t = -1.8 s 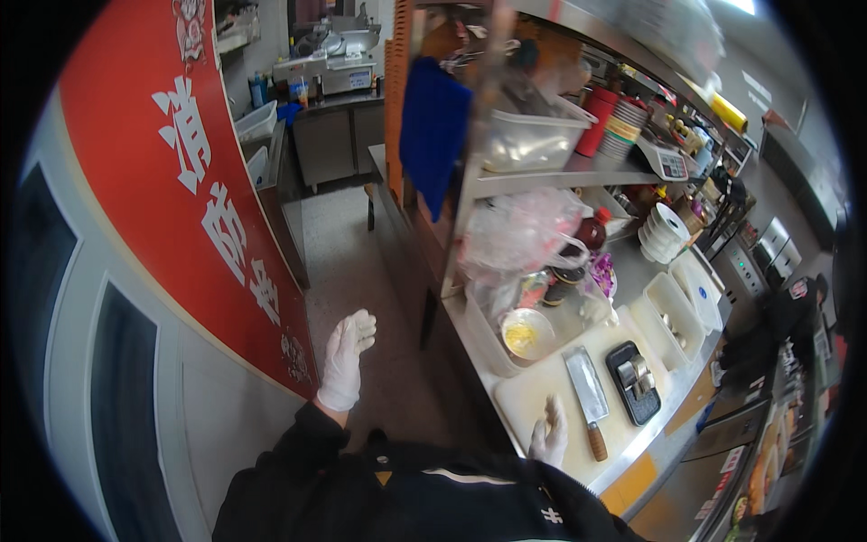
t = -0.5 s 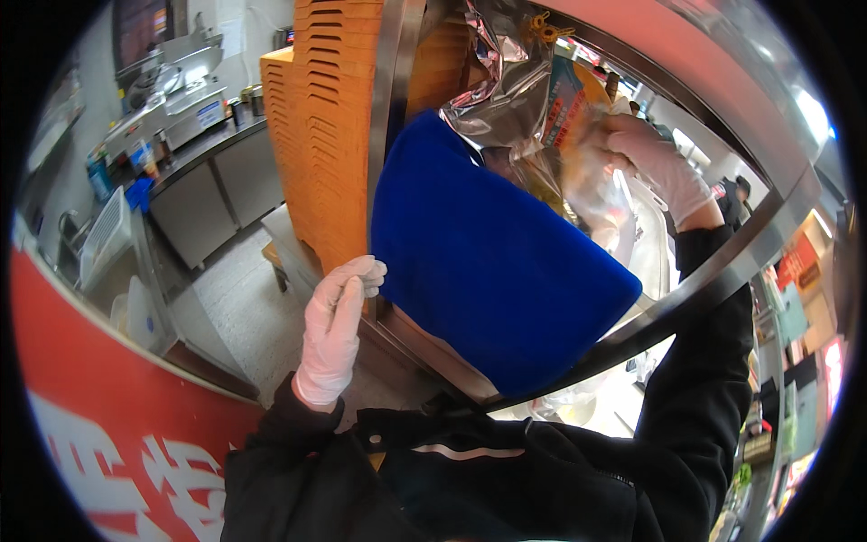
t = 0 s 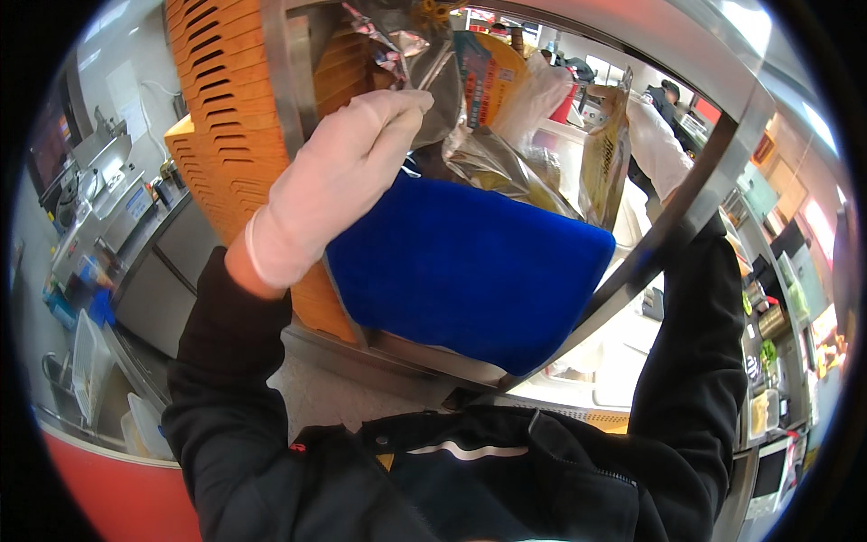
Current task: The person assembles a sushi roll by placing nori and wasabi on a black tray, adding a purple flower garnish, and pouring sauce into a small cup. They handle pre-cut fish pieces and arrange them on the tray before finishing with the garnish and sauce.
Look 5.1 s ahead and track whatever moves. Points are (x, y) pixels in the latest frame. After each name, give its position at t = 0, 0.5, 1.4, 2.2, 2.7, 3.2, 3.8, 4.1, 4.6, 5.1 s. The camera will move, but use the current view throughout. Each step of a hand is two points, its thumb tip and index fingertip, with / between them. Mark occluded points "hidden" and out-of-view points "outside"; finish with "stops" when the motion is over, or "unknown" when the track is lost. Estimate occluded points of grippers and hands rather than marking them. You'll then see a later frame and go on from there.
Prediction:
clear plastic sleeve of foil cups: (532, 102) (532, 102) (539, 125) (439, 118) (394, 110) (386, 249) (700, 460) (689, 438) (699, 397) (707, 389)
yellowish printed food pouch: (606, 156) (609, 121) (646, 130) (622, 142) (558, 165) hidden hidden hidden hidden hidden
flat silver foil pouch: (504, 169) (505, 173) (581, 131) (551, 126) (470, 152) (470, 152) hidden hidden hidden hidden
left hand: (414, 123)/(425, 100) (482, 146)/(440, 144) (578, 73)/(559, 96) (385, 26)/(402, 22) (203, 97)/(271, 13) (285, 265)/(437, 170) (640, 404)/(637, 401) (692, 423)/(687, 424) (713, 385)/(709, 386) (718, 379)/(714, 376)
right hand: (617, 106)/(611, 114) (600, 122)/(589, 116) (593, 145)/(616, 87) (568, 152)/(600, 78) (748, 189)/(768, 150) (458, 407)/(428, 405) (716, 449)/(712, 440) (724, 419)/(711, 407) (713, 394)/(703, 383) (721, 386)/(711, 375)

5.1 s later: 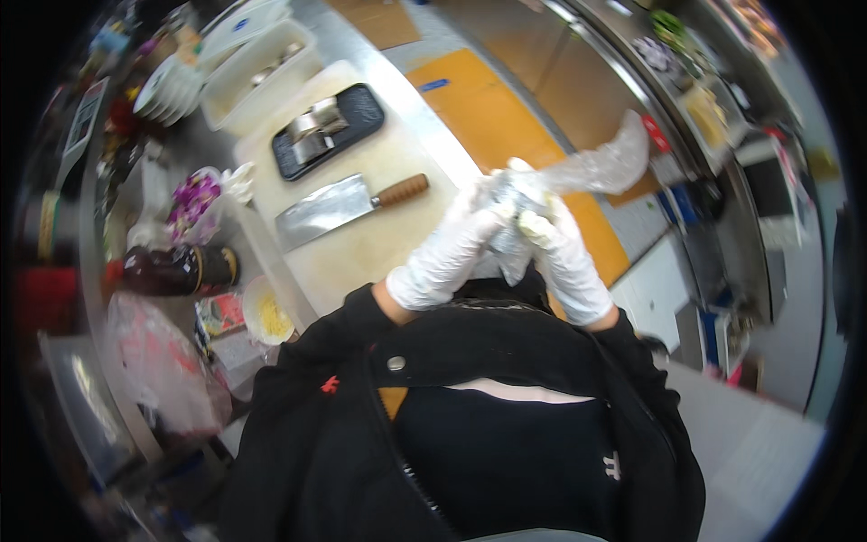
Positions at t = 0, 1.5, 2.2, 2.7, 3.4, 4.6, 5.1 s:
clear plastic sleeve of foil cups: (518, 210) (503, 52) (506, 54) (474, 146) (460, 243) (319, 385) outside
small foil cup: hidden hidden hidden (364, 32) (335, 35) (190, 283) (209, 213)
left hand: (510, 206)/(516, 178) (497, 53)/(479, 55) (520, 68)/(499, 72) (507, 185)/(474, 182) (476, 294)/(440, 293) (337, 373)/(329, 360) outside
right hand: (526, 217)/(514, 171) (517, 47)/(470, 42) (500, 60)/(456, 22) (359, 53)/(337, 9) (333, 46)/(307, 50) (181, 293)/(160, 268) (196, 218)/(183, 204)

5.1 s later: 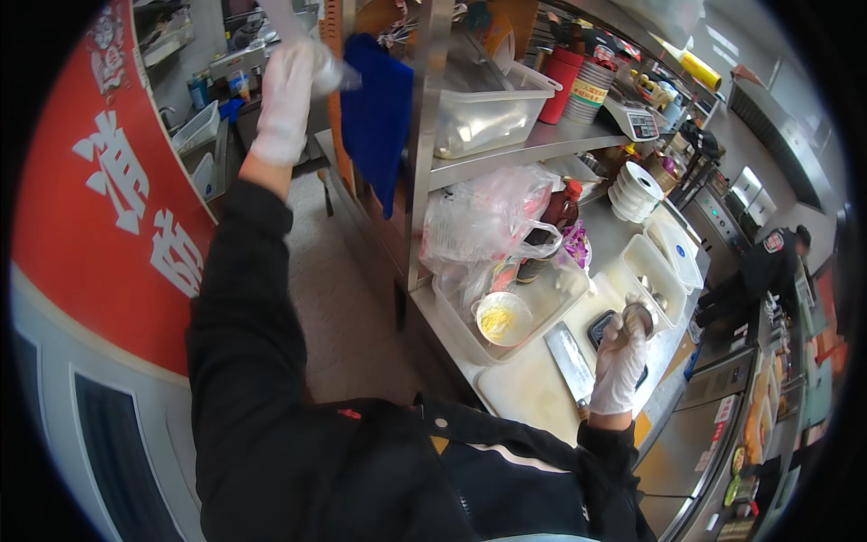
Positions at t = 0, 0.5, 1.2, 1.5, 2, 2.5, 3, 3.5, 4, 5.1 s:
small foil cup: (637, 321) (666, 398) (644, 419) (652, 458) (613, 466) (615, 432) (655, 427) (665, 425) (666, 401) (624, 367)
small foil cup: hidden hidden hidden hidden hidden (595, 435) (615, 435) (510, 286) (497, 296) (533, 301)
left hand: (310, 54)/(318, 51) (380, 34)/(370, 25) (362, 22)/outside (612, 381)/(618, 354) (618, 465)/(611, 444) (616, 434)/(608, 413) (634, 429)/(630, 419) (527, 289)/(520, 276) (507, 295)/(505, 288) (587, 436)/(573, 431)
right hand: (637, 313)/(642, 300) (664, 388)/(672, 379) (638, 418)/(638, 406) (647, 457)/(644, 447) (618, 462)/(623, 452) (622, 429)/(627, 423) (659, 419)/(653, 416) (662, 419)/(657, 421) (665, 397)/(659, 395) (628, 362)/(630, 356)

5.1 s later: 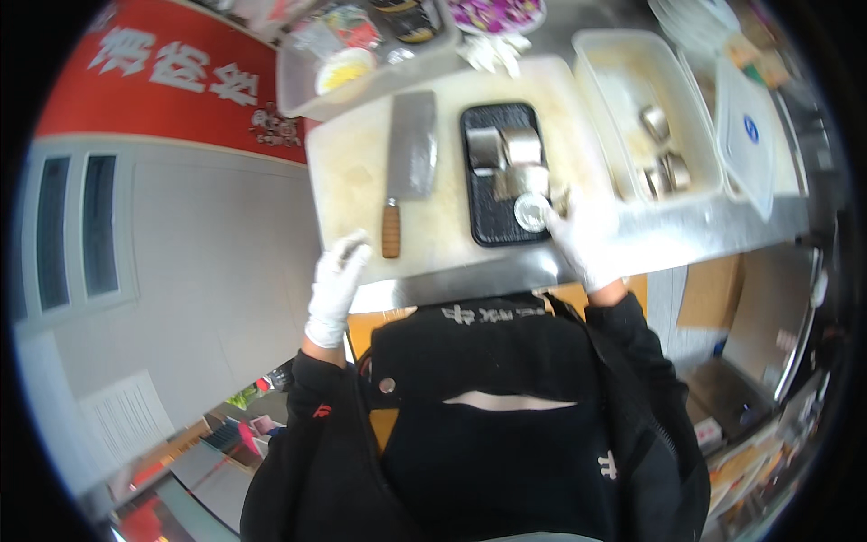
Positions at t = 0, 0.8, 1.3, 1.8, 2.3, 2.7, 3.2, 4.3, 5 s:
red and green seaweed packet: hidden hidden (343, 12) (343, 12) (351, 9) (349, 6) (333, 11) (414, 272) (434, 324)
left hand: (365, 248)/(365, 233) (336, 236)/(338, 218) (279, 74)/(283, 64) (335, 16)/(334, 16) (344, 16)/(342, 12) (344, 20)/(348, 9) (324, 27)/(328, 21) (384, 282)/(394, 260) (408, 320)/(420, 303)
right hand: (547, 210)/(559, 205) (239, 333)/(210, 336) (337, 181)/(332, 170) (419, 222)/(417, 206) (413, 219)/(413, 205) (416, 222)/(413, 207) (414, 224)/(413, 212) (430, 310)/(433, 270) (473, 336)/(477, 321)

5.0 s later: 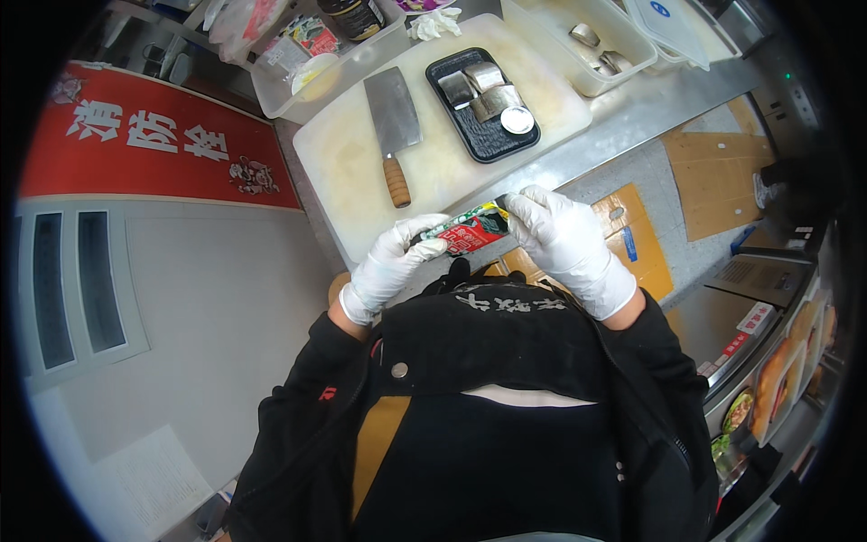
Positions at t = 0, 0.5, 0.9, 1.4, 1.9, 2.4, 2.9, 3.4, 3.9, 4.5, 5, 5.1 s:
red and green seaweed packet: (467, 229) (380, 216) (354, 183) (345, 151) (345, 151) (345, 151) (345, 151) (345, 151) (345, 151) (349, 176) (353, 189) (349, 188)
clear plastic seaweed tray: hidden (455, 202) (471, 186) (467, 185) (515, 196) (487, 172) (473, 165) (491, 137) (495, 135) (443, 162) (436, 175) (434, 178)
dark green nori sheets: hidden (455, 201) (470, 186) (467, 184) (515, 195) (488, 172) (473, 164) (486, 143) (484, 143) (479, 129) stops
left hand: (440, 242)/(445, 226) (344, 209)/(350, 213) (334, 156)/(340, 149) (419, 167)/(439, 140) (468, 121)/(485, 115) (446, 172)/(471, 144) (441, 156)/(455, 143) (479, 123)/(483, 110) (476, 124)/(475, 104) (338, 204)/(360, 145) (353, 174)/(372, 163) (347, 181)/(360, 164)
right hand: (510, 223)/(508, 203) (478, 194)/(476, 190) (495, 186)/(494, 183) (499, 192)/(496, 198) (544, 207)/(539, 209) (518, 187)/(513, 188) (480, 184)/(486, 171) (493, 162)/(502, 157) (495, 157)/(516, 150) (460, 170)/(469, 152) (449, 185)/(462, 171) (449, 189)/(463, 174)

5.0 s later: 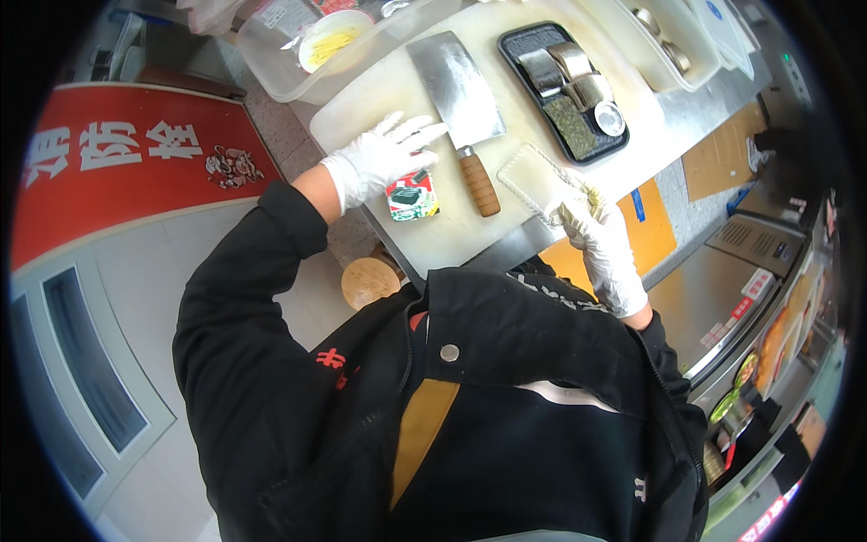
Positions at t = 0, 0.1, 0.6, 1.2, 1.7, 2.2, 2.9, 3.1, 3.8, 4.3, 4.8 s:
red and green seaweed packet: (410, 190) (404, 189) (556, 245) (638, 362) (639, 388) (654, 419) (631, 464) (603, 488) (470, 437) hidden hidden
clear plastic seaweed tray: (536, 182) (537, 188) (641, 267) (666, 417) (643, 440) hidden hidden hidden hidden hidden hidden
left hand: (402, 167)/(427, 153) (394, 177)/(412, 156) (540, 261)/(559, 196) (609, 355)/(662, 332) (619, 385)/(667, 358) (627, 398)/(682, 396) (635, 458)/(639, 447) (601, 486)/(608, 473) (565, 320)/(559, 314) (548, 350)/(545, 334) (581, 278)/(590, 259)
right hand: (565, 201)/(560, 176) (568, 208)/(564, 181) (644, 306)/(664, 263) (656, 433)/(680, 413) (638, 452)/(658, 437) (663, 430)/(683, 422) (614, 468)/(628, 482) (588, 496)/(602, 494) (470, 444)/(464, 441) (477, 432)/(475, 431) (553, 390)/(551, 386)

